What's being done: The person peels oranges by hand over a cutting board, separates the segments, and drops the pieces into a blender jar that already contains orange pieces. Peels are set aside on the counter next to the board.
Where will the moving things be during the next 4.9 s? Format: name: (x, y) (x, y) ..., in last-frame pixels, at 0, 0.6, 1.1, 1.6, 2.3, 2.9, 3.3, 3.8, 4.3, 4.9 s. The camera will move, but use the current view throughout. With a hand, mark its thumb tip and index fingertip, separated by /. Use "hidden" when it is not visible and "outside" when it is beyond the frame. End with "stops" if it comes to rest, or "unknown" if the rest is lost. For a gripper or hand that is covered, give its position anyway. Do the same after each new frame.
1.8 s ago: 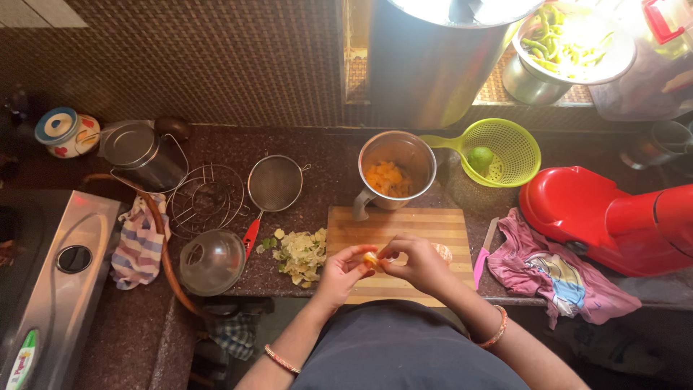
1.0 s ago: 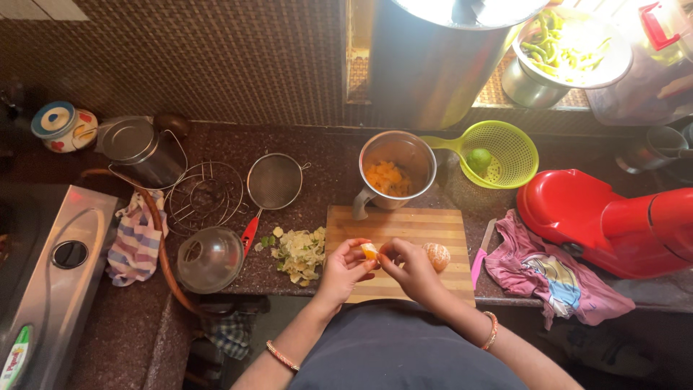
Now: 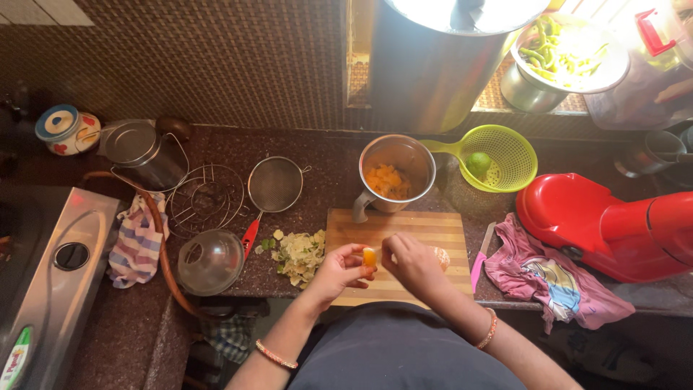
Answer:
orange segment: (369, 258) (369, 260) (371, 263) (368, 259) (366, 261) (353, 254) (355, 256) (366, 257) stops
left hand: (371, 269)/(371, 251) (369, 261)/(373, 251) (371, 264)/(371, 255) (365, 257)/(371, 247) (365, 257)/(367, 246) (351, 247)/(353, 240) (353, 249)/(356, 243) (358, 249)/(362, 243) stops
right hand: (385, 252)/(389, 248) (389, 257)/(388, 251) (383, 258)/(383, 255) (388, 258)/(380, 241) (388, 262)/(388, 258) (398, 257)/(401, 253) (403, 258)/(397, 253) (386, 270)/(384, 264) (388, 265)/(387, 258) (389, 265)/(391, 261)

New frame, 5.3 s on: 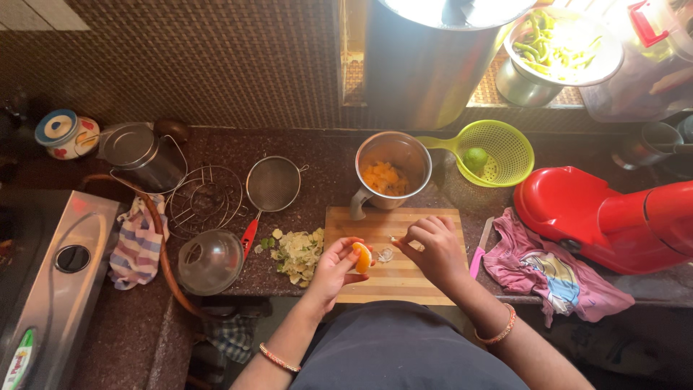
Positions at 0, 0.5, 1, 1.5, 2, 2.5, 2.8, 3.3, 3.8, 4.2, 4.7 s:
orange segment: (362, 257) (362, 258) (373, 257) (382, 255) (379, 259) (368, 262) (349, 255) (332, 251) (325, 248) (314, 250) (318, 251)
small piece of orange pulp: hidden hidden hidden hidden hidden hidden hidden hidden (333, 235) (337, 230) (376, 179)
left hand: (357, 248)/(363, 244) (357, 252)/(360, 245) (370, 257)/(371, 242) (374, 263)/(374, 254) (367, 259)/(374, 256) (361, 265)/(365, 264) (345, 258)/(347, 257) (319, 252)/(322, 248) (313, 251)/(315, 248) (301, 249)/(306, 246) (306, 251)/(309, 248)
right hand: (396, 243)/(409, 242) (403, 262)/(396, 248) (388, 253)/(384, 241) (388, 260)/(382, 244) (386, 258)/(378, 245) (377, 258)/(366, 249) (355, 250)/(347, 235) (343, 237)/(340, 232) (334, 241)/(330, 227) (339, 234)/(340, 218) (377, 184)/(380, 165)

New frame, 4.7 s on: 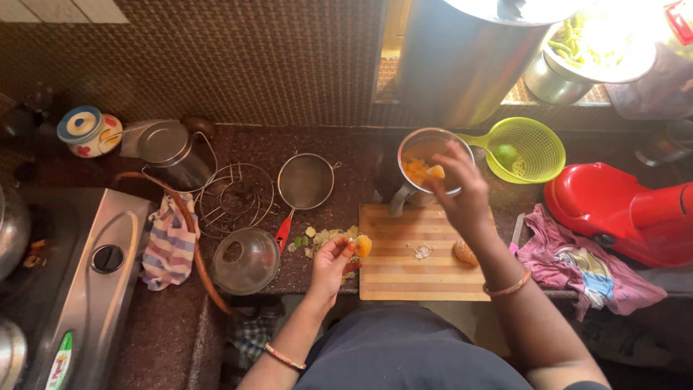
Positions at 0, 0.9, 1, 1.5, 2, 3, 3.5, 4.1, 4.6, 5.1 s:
orange segment: (363, 246) (366, 246) (365, 245) (363, 250) (363, 245) (365, 245) (378, 243) (444, 175) (410, 207) (390, 228)
left hand: (351, 246)/(353, 243) (355, 245)/(356, 236) (358, 246)/(357, 237) (355, 249)/(358, 245) (353, 244)/(357, 241) (351, 243)/(353, 240) (339, 246)/(340, 241) (338, 256)/(339, 253) (371, 238)/(367, 223) (377, 228)/(374, 223)
right hand: (435, 178)/(441, 159) (372, 252)/(365, 236) (370, 253)/(363, 236) (366, 252)/(359, 240) (366, 243)/(365, 238) (361, 253)/(363, 242) (375, 254)/(371, 244) (452, 182)/(437, 163) (419, 211)/(402, 182) (393, 233)/(378, 208)

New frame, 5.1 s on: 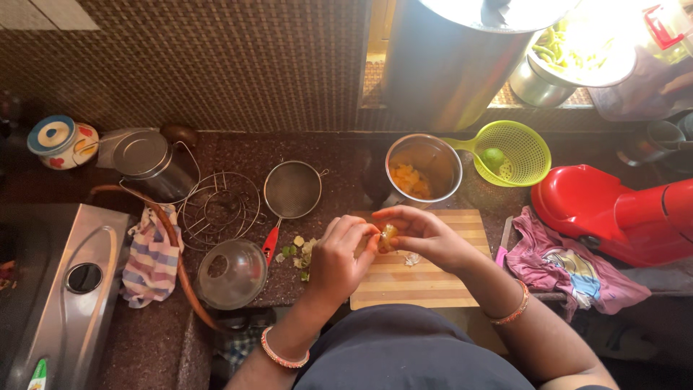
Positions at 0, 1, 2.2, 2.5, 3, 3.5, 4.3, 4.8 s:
white orange membrane scraps: (412, 259) (412, 259) (372, 242) (363, 238) hidden hidden hidden hidden
left hand: (375, 238)/(372, 233) (328, 260)/(326, 256) (330, 266)/(321, 258) (321, 271)/(316, 263) (315, 272)/(319, 262) (329, 269)/(329, 251) (383, 267)/(380, 249) (450, 280)/(456, 256)
right hand: (391, 243)/(375, 217) (442, 163)/(424, 152) (399, 252)/(393, 248) (368, 239)/(366, 233) (349, 254)/(333, 249) (354, 259)/(338, 251) (466, 266)/(468, 237) (462, 280)/(454, 248)

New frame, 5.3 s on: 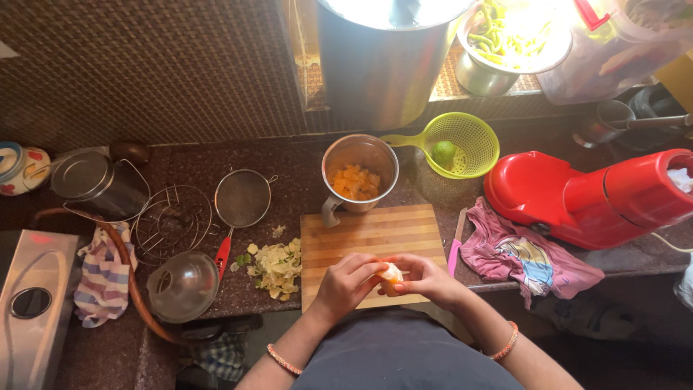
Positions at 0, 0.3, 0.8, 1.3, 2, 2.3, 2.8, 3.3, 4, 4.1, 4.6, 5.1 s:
peeled orange: (391, 277) (391, 267) (417, 257) (421, 256) (427, 255) stops
orange segment: hidden (370, 268) (359, 258) (368, 256) (366, 251) (368, 252) (367, 250) (367, 255) (367, 266) (364, 267) (362, 258) (366, 264)
left hand: (381, 278)/(383, 266) (373, 273)/(366, 263) (359, 259)/(360, 249) (372, 263)/(368, 252) (365, 253)/(367, 239) (366, 256)/(368, 241) (367, 257)/(366, 245) (365, 260)/(367, 250) (368, 271)/(369, 258) (362, 269)/(364, 258) (367, 270)/(364, 246) (367, 275)/(370, 253)
right hand: (396, 287)/(382, 263) (406, 270)/(385, 249) (407, 265)/(407, 242) (376, 260)/(376, 257) (375, 261)/(375, 256) (378, 260)/(378, 254) (371, 258)/(380, 252) (374, 265)/(380, 259) (380, 273)/(380, 271) (378, 271)/(379, 271) (380, 266)/(380, 265) (387, 262)/(391, 255)

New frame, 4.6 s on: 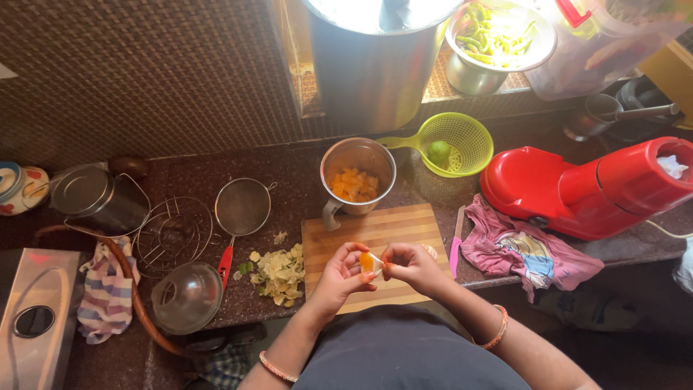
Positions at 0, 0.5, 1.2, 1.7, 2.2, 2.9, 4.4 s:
orange segment: (366, 262) (370, 268) (366, 260) (371, 261) (357, 259) (299, 284) (280, 290)
left hand: (372, 274)/(367, 251) (371, 279)/(374, 256) (370, 259)/(373, 247) (376, 261)/(376, 253) (360, 258)/(364, 253) (294, 279)/(301, 270) (276, 284)/(287, 274)
right hand: (384, 269)/(384, 269) (391, 265)/(394, 258) (389, 257)/(382, 241) (384, 261)/(384, 257) (398, 247)/(397, 242) (340, 265)/(341, 259) (292, 281)/(291, 276)

